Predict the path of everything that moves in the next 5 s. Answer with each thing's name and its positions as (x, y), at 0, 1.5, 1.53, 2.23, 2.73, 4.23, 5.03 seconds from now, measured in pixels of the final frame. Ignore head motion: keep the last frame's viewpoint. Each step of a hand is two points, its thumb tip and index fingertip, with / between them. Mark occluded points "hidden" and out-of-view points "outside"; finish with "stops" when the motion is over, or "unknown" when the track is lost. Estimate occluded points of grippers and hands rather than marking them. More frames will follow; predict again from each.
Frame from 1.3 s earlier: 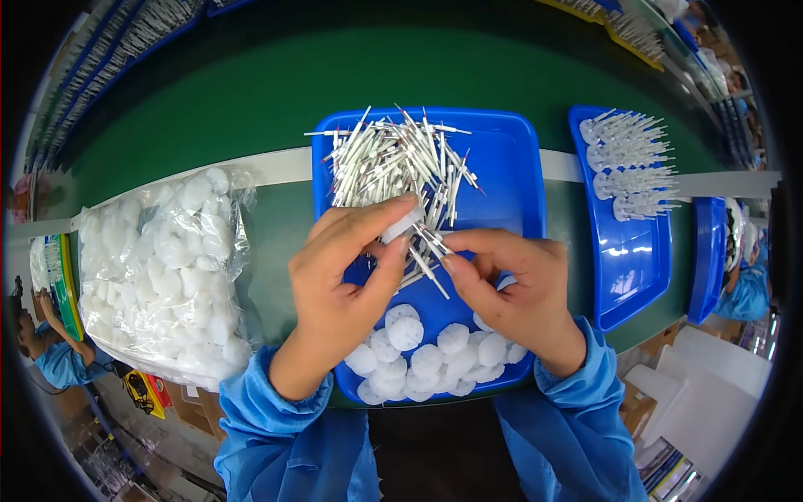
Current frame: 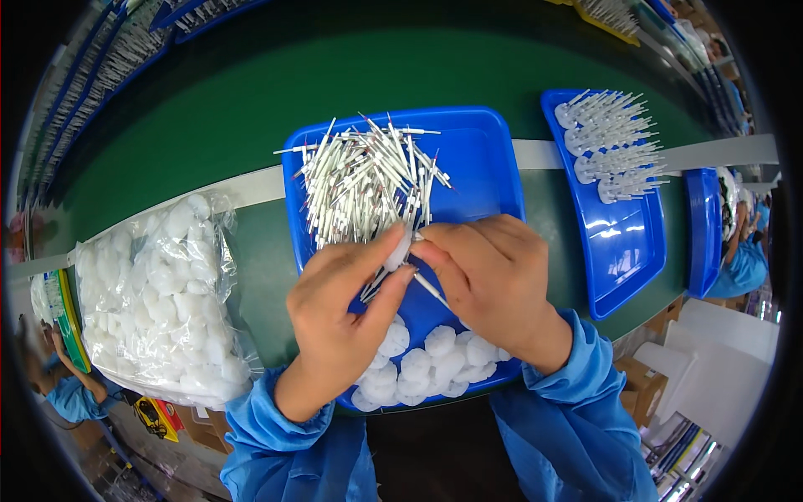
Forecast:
white perforated plastic disc: (398, 250) (380, 239) (382, 240) (384, 238) (402, 248) (419, 266) (389, 255)
thin white pin with metal tip: hidden (483, 212) (473, 221) (436, 253) (424, 240) hidden hidden
left hand: (406, 278)/(395, 229) (380, 259)/(384, 208) (381, 259)/(385, 209) (378, 259)/(383, 219) (395, 269)/(401, 231) (422, 290)/(429, 231) (378, 285)/(402, 219)
right hand: (423, 250)/(431, 241) (473, 224)/(467, 215) (470, 234)/(465, 225) (440, 270)/(431, 247) (426, 255)/(435, 242) (438, 274)/(443, 245) (460, 256)/(463, 237)

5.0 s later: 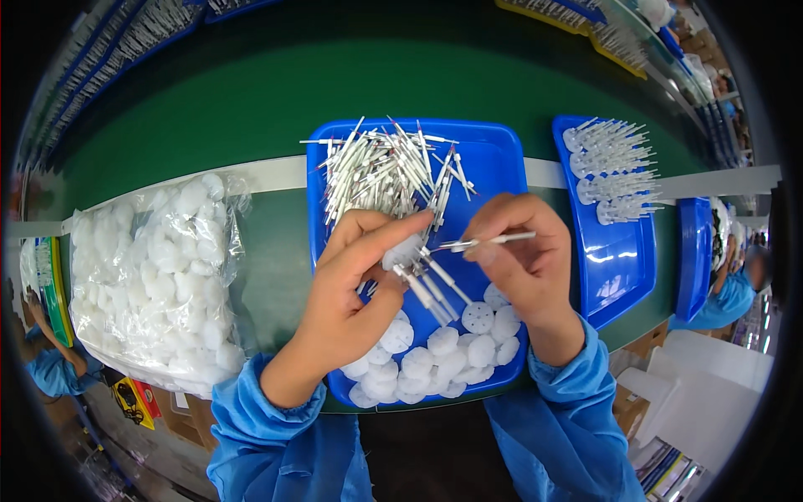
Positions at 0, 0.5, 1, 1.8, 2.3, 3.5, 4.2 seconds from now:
white perforated plastic disc: (403, 252) (399, 237) (405, 236) (411, 245) (410, 252) (429, 265) (435, 255)
thin white pin with metal tip: (492, 240) (452, 258) (449, 254) (439, 244) hidden hidden hidden
left hand: (388, 281)/(420, 218) (390, 258)/(401, 214) (393, 257)/(405, 220) (399, 264)/(411, 228) (401, 272)/(406, 239) (420, 286)/(434, 238) (413, 283)/(424, 217)
right hand: (472, 258)/(478, 239) (445, 265)/(446, 247) (435, 265)/(445, 246) (439, 258)/(453, 247) (437, 265)/(442, 248) (443, 271)/(450, 250) (456, 264)/(459, 251)

